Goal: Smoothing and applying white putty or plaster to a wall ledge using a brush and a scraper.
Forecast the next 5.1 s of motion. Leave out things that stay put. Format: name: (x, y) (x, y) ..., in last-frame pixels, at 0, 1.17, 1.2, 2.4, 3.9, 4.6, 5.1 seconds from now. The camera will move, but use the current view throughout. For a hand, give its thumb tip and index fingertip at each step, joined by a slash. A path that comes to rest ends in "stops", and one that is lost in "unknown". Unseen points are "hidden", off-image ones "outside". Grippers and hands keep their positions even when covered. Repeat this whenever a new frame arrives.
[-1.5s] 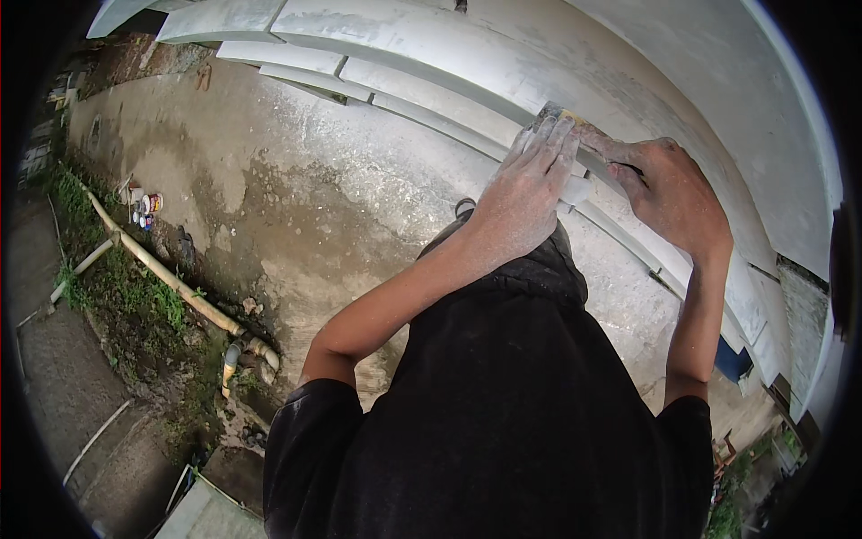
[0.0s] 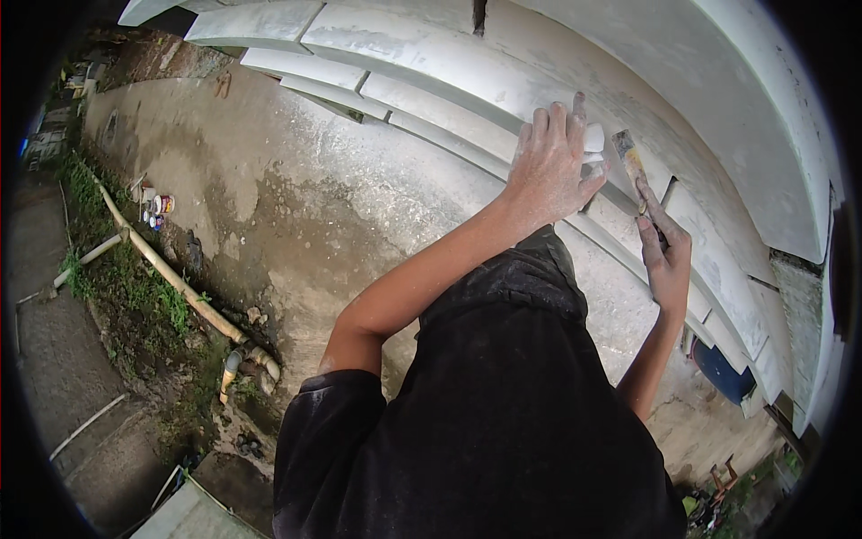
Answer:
metal scraper with black and yellow handle: (642, 189) (622, 177) (621, 177) (672, 229) (675, 224) (671, 220) (672, 213)
folded white sandpaper: (593, 146) (363, 85) (371, 84) (527, 165) (648, 238) (652, 238) (647, 233)
left hand: (592, 167)/(574, 99) (387, 91)/(373, 84) (387, 96)/(372, 88) (557, 165)/(528, 161) (633, 245)/(653, 192) (637, 240)/(656, 190) (632, 237)/(646, 186)
right hand: (639, 220)/(641, 188) (623, 210)/(624, 175) (623, 212)/(623, 177) (683, 260)/(677, 225) (688, 241)/(676, 229) (681, 236)/(673, 226) (681, 233)/(676, 222)

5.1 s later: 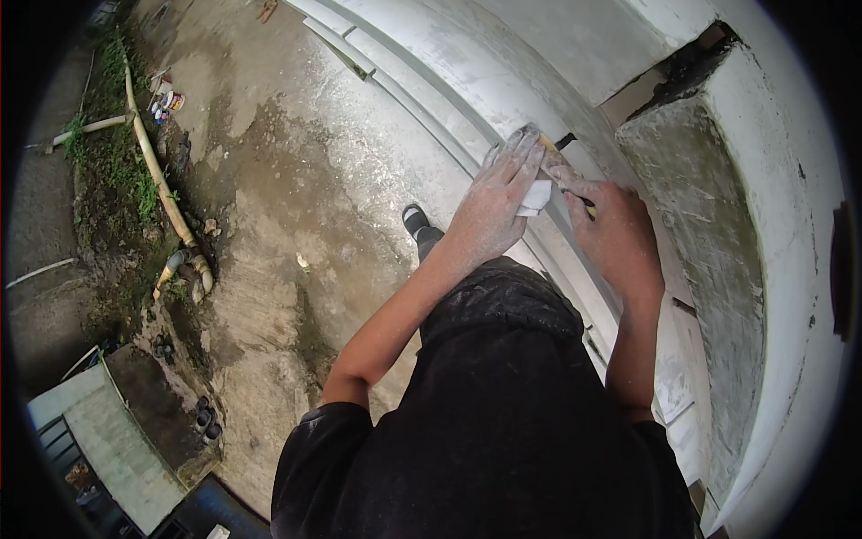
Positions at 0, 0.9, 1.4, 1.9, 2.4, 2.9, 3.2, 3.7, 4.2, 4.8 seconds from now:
metal scraper with black and yellow handle: (564, 174) (572, 165) (574, 162) (560, 140) (587, 178) (603, 216) (605, 214) (573, 201) (495, 172) (460, 156)
folded white sandpaper: (535, 197) (547, 189) (546, 184) (541, 166) (486, 144) (512, 125) (536, 152) (524, 191) (462, 174) (448, 147)
left hand: (520, 200)/(537, 140) (522, 196)/(548, 137) (521, 189)/(548, 130) (518, 180)/(543, 122) (481, 161)/(483, 96) (502, 148)/(508, 90) (515, 165)/(533, 111) (494, 201)/(531, 164) (438, 168)/(500, 147) (435, 144)/(497, 143)
right hand: (569, 197)/(573, 191) (576, 187)/(578, 177) (574, 175)/(574, 169) (568, 171)/(567, 155) (597, 217)/(596, 193) (609, 254)/(612, 229) (615, 255)/(615, 228) (573, 243)/(583, 197) (456, 191)/(487, 165) (439, 162)/(449, 135)

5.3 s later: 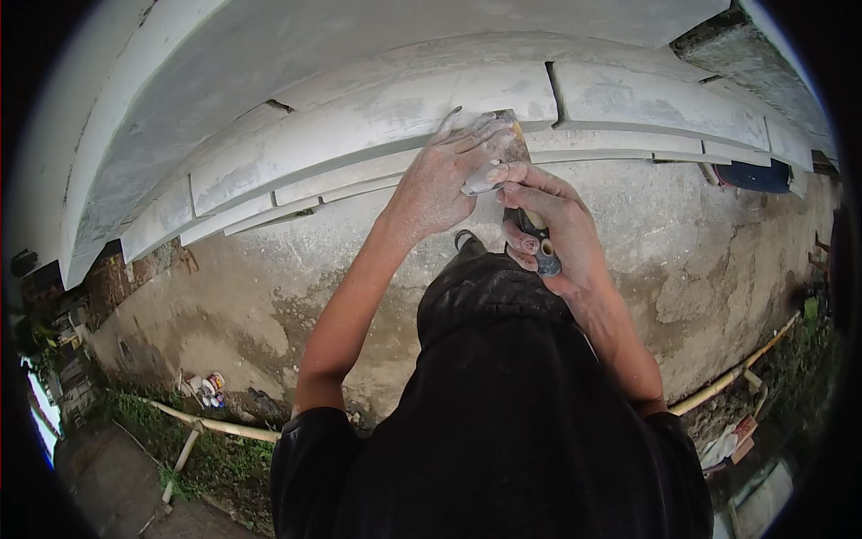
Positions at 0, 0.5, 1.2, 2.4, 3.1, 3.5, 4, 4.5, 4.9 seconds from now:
metal scraper with black and yellow handle: (520, 168) (522, 192) (515, 187) (507, 164) (545, 192) (545, 177) (543, 175) (541, 164) (536, 145)
folded white sandpaper: (481, 179) (489, 220) (475, 154) (457, 132) (502, 164) (502, 150) (500, 149) (494, 141) (499, 147)
left hand: (464, 182)/(507, 127) (483, 214)/(513, 153) (504, 143)/(505, 149) (493, 125)/(490, 132) (533, 154)/(533, 166) (535, 142)/(534, 155) (532, 137)/(533, 144) (530, 130)/(529, 141) (533, 137)/(535, 145)
right hand: (508, 189)/(490, 177) (512, 221)/(496, 225) (510, 218)/(500, 219) (504, 189)/(505, 186) (536, 225)/(536, 231) (538, 213)/(541, 213) (538, 205)/(539, 206) (536, 199)/(537, 198) (531, 186)/(533, 186)

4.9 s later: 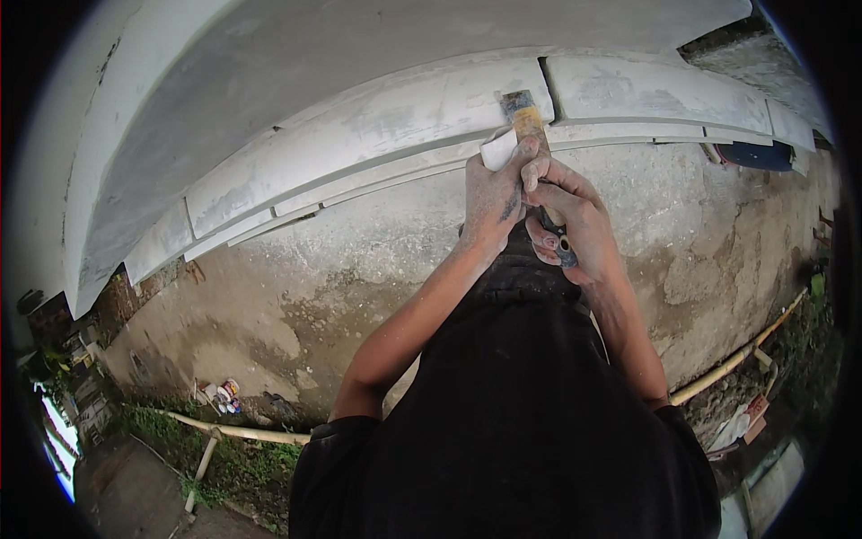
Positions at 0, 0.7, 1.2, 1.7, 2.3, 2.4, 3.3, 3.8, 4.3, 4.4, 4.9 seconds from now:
metal scraper with black and yellow handle: (535, 148) (534, 142) (527, 131) (559, 198) (554, 200) (548, 192) (545, 166) (539, 171) (526, 172) (527, 173) (524, 158)
folded white sandpaper: (497, 150) (495, 137) (489, 127) (512, 175) (503, 163) (497, 156) (490, 128) (501, 178) (502, 172) (503, 175) (503, 160)
left hand: (531, 138)/(533, 145) (528, 123)/(532, 133) (525, 113)/(529, 129) (548, 167)/(546, 165) (533, 150)/(533, 153) (532, 148)/(531, 152) (526, 131)/(527, 138) (496, 184)/(499, 139) (486, 186)/(506, 138) (485, 184)/(510, 139) (487, 175)/(505, 129)
right hand: (531, 191)/(533, 191) (531, 178)/(526, 172) (530, 165)/(525, 167) (561, 210)/(543, 184) (547, 213)/(535, 191) (544, 208)/(534, 188) (542, 186)/(535, 147) (551, 217)/(541, 165) (536, 229)/(532, 176) (538, 231)/(534, 177) (538, 218)/(531, 168)

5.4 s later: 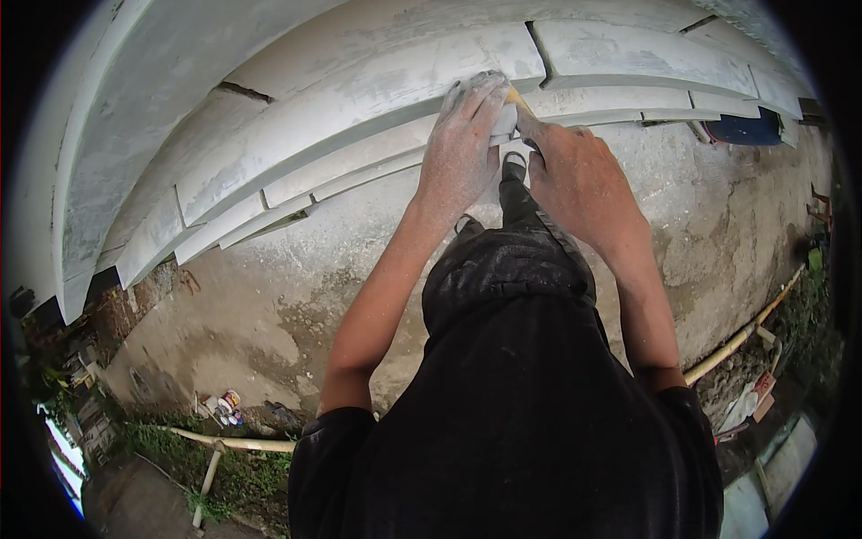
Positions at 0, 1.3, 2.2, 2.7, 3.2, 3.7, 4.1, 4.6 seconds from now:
metal scraper with black and yellow handle: (524, 113) (550, 139) (556, 131) (545, 114) (632, 134) (667, 175) (622, 155) (560, 146)
folded white sandpaper: (504, 124) (515, 147) (518, 134) (515, 115) (501, 94) (547, 117) (537, 142) (522, 145)
left hand: (487, 136)/(501, 85) (493, 155)/(506, 88) (504, 145)/(525, 90) (495, 134)/(522, 76) (479, 107)/(474, 52) (529, 131)/(535, 71) (505, 150)/(531, 89) (494, 159)/(520, 93)
right hand: (541, 166)/(531, 133) (550, 153)/(532, 121) (572, 125)/(566, 136) (567, 116)/(556, 120) (643, 140)/(636, 137) (675, 181)/(669, 175) (634, 164)/(611, 135) (579, 144)/(563, 144)

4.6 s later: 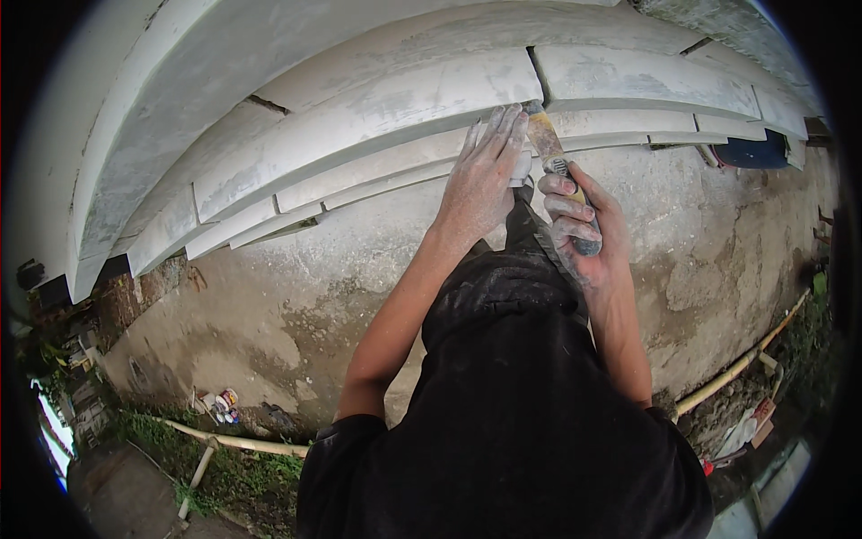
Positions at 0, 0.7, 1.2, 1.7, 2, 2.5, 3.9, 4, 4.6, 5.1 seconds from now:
metal scraper with black and yellow handle: (556, 167) (555, 149) (544, 130) (550, 123) (557, 126) (556, 121) (648, 170) (619, 165) (562, 139) (563, 130)
folded white sandpaper: (521, 166) (525, 160) (521, 139) (528, 136) (532, 137) (532, 132) (567, 134) (546, 136) (538, 139) (543, 128)
left hand: (495, 178)/(521, 116) (503, 170)/(526, 111) (498, 149)/(522, 97) (503, 146)/(522, 91) (506, 142)/(532, 93) (508, 139)/(529, 91) (557, 142)/(556, 87) (537, 150)/(536, 92) (516, 149)/(535, 94) (522, 134)/(534, 85)
right hand: (574, 166)/(558, 165) (572, 147)/(563, 153) (563, 129)/(554, 136) (566, 122)/(559, 127) (573, 124)/(567, 129) (572, 120)/(561, 123) (658, 178)/(647, 167) (636, 171)/(621, 156) (572, 139)/(559, 125) (576, 123)/(567, 132)

